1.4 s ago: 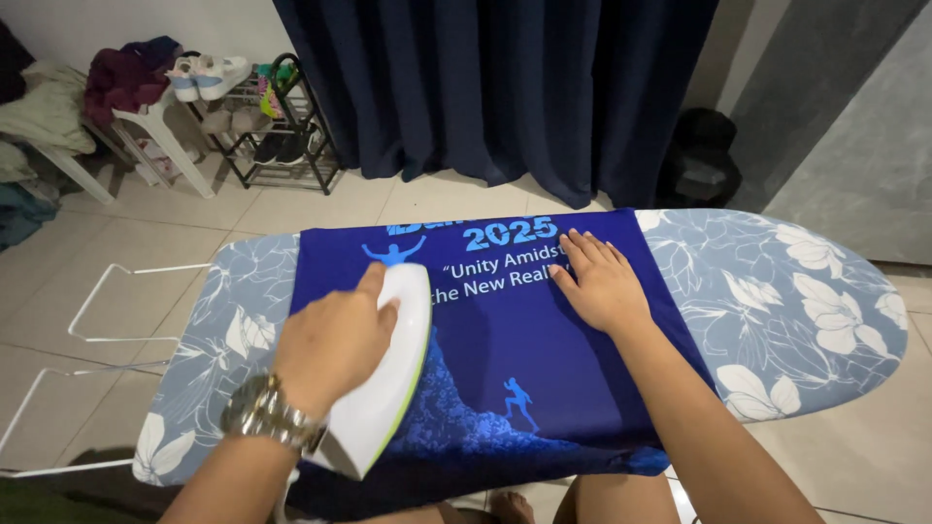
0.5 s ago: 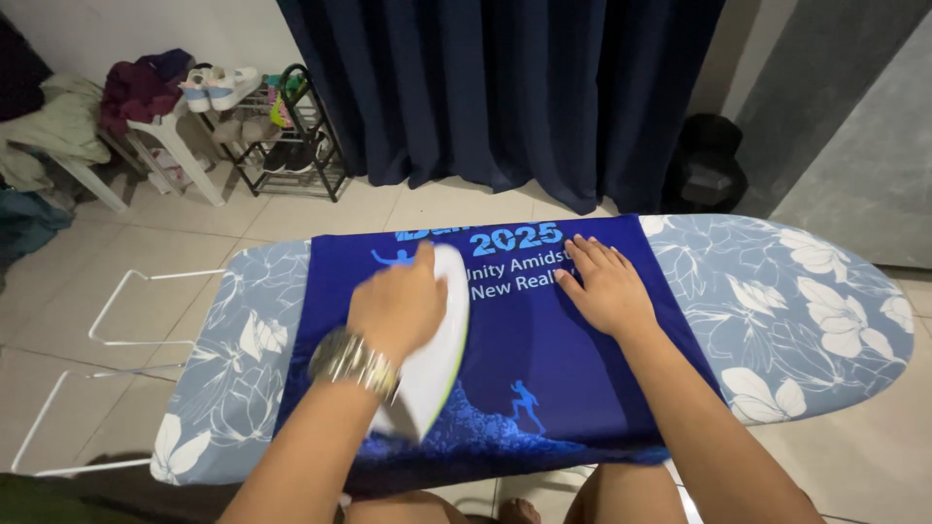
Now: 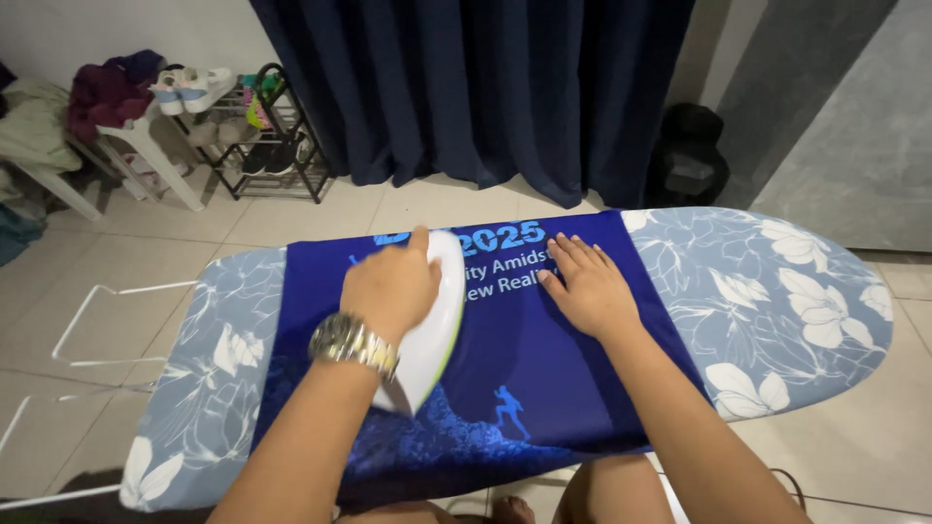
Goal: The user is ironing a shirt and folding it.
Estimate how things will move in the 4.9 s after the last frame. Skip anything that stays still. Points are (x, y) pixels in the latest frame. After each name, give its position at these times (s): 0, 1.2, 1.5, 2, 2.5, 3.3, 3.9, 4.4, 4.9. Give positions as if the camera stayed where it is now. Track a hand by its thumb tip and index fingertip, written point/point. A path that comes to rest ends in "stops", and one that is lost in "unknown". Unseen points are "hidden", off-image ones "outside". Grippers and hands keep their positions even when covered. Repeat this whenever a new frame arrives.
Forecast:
white and green clothes iron: (421, 320) (550, 252) (585, 249) (441, 294) (291, 361) (347, 380) (274, 427) (339, 408) (275, 365)
left hand: (437, 263)/(417, 235) (604, 212)/(567, 219) (642, 204)/(601, 212) (491, 256)/(454, 256) (333, 322)/(305, 314) (407, 329)/(362, 343) (326, 386)/(290, 392) (391, 361)/(344, 373) (319, 305)/(277, 327)
right hand: (542, 274)/(555, 240) (680, 292)/(684, 269) (684, 295)/(688, 270) (682, 293)/(683, 270) (679, 288)/(682, 265) (640, 289)/(680, 258) (640, 293)/(676, 259) (645, 296)/(680, 263) (643, 298)/(679, 266)

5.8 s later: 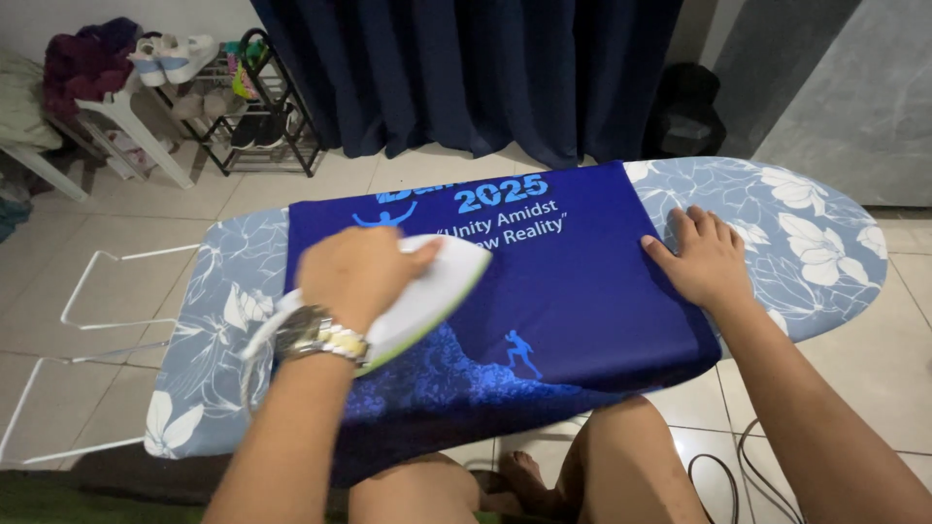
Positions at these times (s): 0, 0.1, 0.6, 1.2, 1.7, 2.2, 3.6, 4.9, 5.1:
white and green clothes iron: (396, 300) (361, 297) (462, 278) (442, 343) (497, 358) (413, 341) (503, 287) (626, 228) (631, 245)
left hand: (440, 250)/(395, 269) (401, 238)/(358, 262) (513, 238)/(458, 258) (504, 306)/(443, 316) (562, 318)/(495, 329) (457, 278)/(406, 300) (548, 229)/(491, 250) (691, 192)/(631, 204) (701, 210)/(637, 219)
right hand: (646, 241)/(678, 208) (645, 242)/(678, 209) (644, 245)/(678, 210) (654, 243)/(683, 211) (655, 243)/(683, 213) (722, 255)/(734, 231) (729, 255)/(742, 231) (743, 251)/(740, 233) (755, 247)/(743, 236)

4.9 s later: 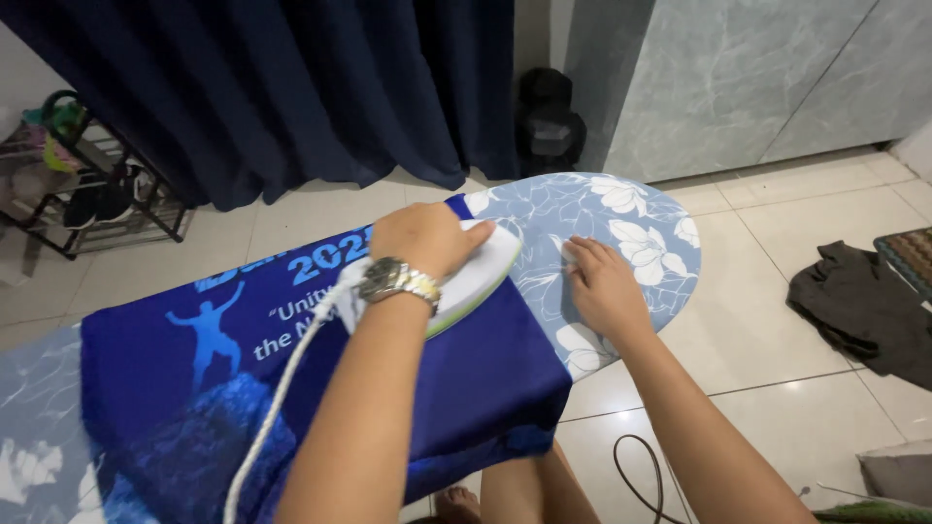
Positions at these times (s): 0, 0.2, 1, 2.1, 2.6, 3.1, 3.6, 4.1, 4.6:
white and green clothes iron: (443, 277) (444, 297) (478, 334) (498, 381) (230, 474) (315, 441) (260, 432) (382, 379) (459, 367)
left hand: (492, 229)/(445, 248) (497, 250)/(447, 267) (541, 289)/(483, 305) (566, 353)/(502, 356) (267, 410)/(215, 436) (369, 391)/(312, 423) (306, 368)/(254, 395) (428, 335)/(369, 364) (519, 328)/(459, 340)
right hand: (570, 266)/(567, 247) (580, 260)/(572, 249) (609, 235)/(580, 239) (617, 239)/(587, 236) (579, 256)/(578, 250) (564, 271)/(566, 256) (575, 265)/(568, 259) (580, 256)/(566, 258) (600, 244)/(576, 254)

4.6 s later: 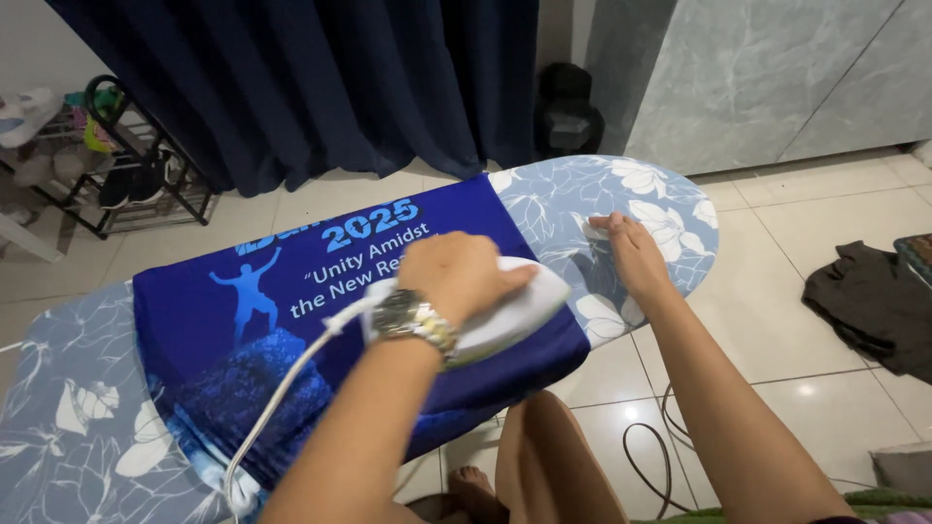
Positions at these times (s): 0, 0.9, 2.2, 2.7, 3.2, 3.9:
white and green clothes iron: (479, 310) (460, 278) (475, 236) (421, 289) (460, 346) (256, 333)
left hand: (536, 275)/(480, 287) (513, 247)/(461, 253) (525, 193)/(478, 211) (469, 247)/(420, 261) (525, 302)/(471, 301) (294, 274)/(251, 299)
right hand: (615, 212)/(592, 224) (618, 212)/(593, 221) (617, 212)/(600, 209) (617, 210)/(602, 209) (620, 215)/(600, 216) (440, 256)/(445, 228)

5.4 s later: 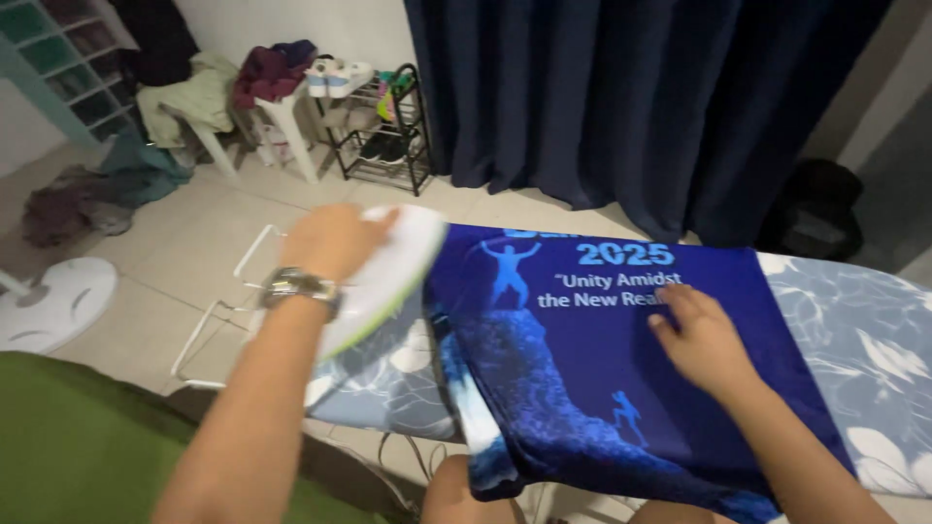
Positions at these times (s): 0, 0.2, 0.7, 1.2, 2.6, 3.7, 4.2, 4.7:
white and green clothes iron: (370, 279) (260, 293) (268, 319) (247, 327) stops
blue printed shirt: (619, 367) (619, 367) (603, 367) (621, 382) (584, 343) (605, 360) (598, 356) (607, 372)
left hand: (396, 219)/(360, 233) (298, 248)/(258, 255) (280, 273)/(245, 283) (428, 347)/(399, 364) (433, 201)/(422, 211) (426, 313)/(395, 313) (396, 367)/(382, 382) (401, 418)/(372, 419)
right hand: (655, 319)/(663, 291) (544, 331)/(543, 300) (408, 417)/(438, 410) (548, 385)/(544, 383) (748, 228)/(757, 237) (765, 327)/(781, 296) (850, 394)/(863, 416) (855, 437)/(890, 433)

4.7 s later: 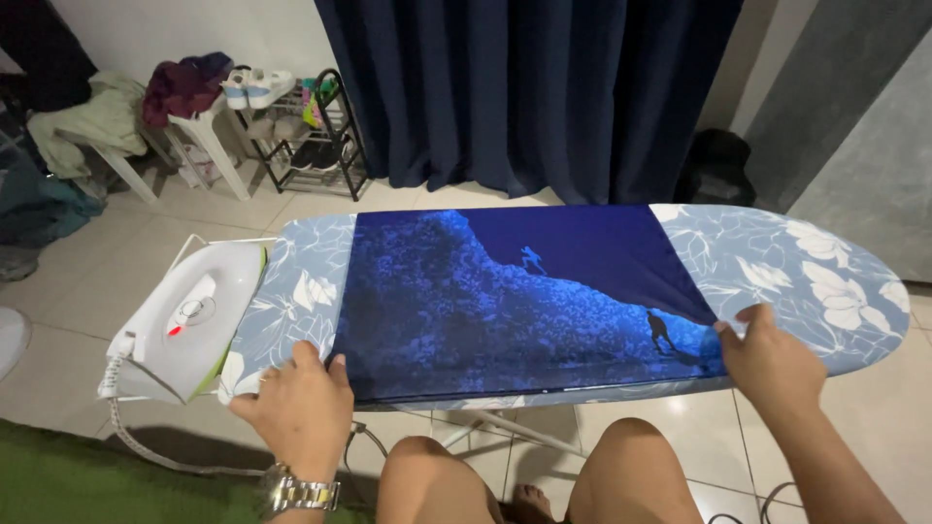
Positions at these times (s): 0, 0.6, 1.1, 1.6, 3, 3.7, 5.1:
white and green clothes iron: (186, 320) (186, 320) (186, 320) (186, 320) (367, 315) (374, 272) (324, 342)
left hand: (337, 364)/(310, 368) (432, 236)/(405, 210) (427, 225)/(404, 206) (292, 248)/(247, 217) (386, 260)/(359, 257) (392, 209)/(369, 213) (350, 293)/(331, 303)
right hand: (720, 329)/(746, 323) (596, 236)/(608, 210) (612, 225)/(629, 203) (610, 231)/(631, 203) (597, 287)/(606, 256) stops

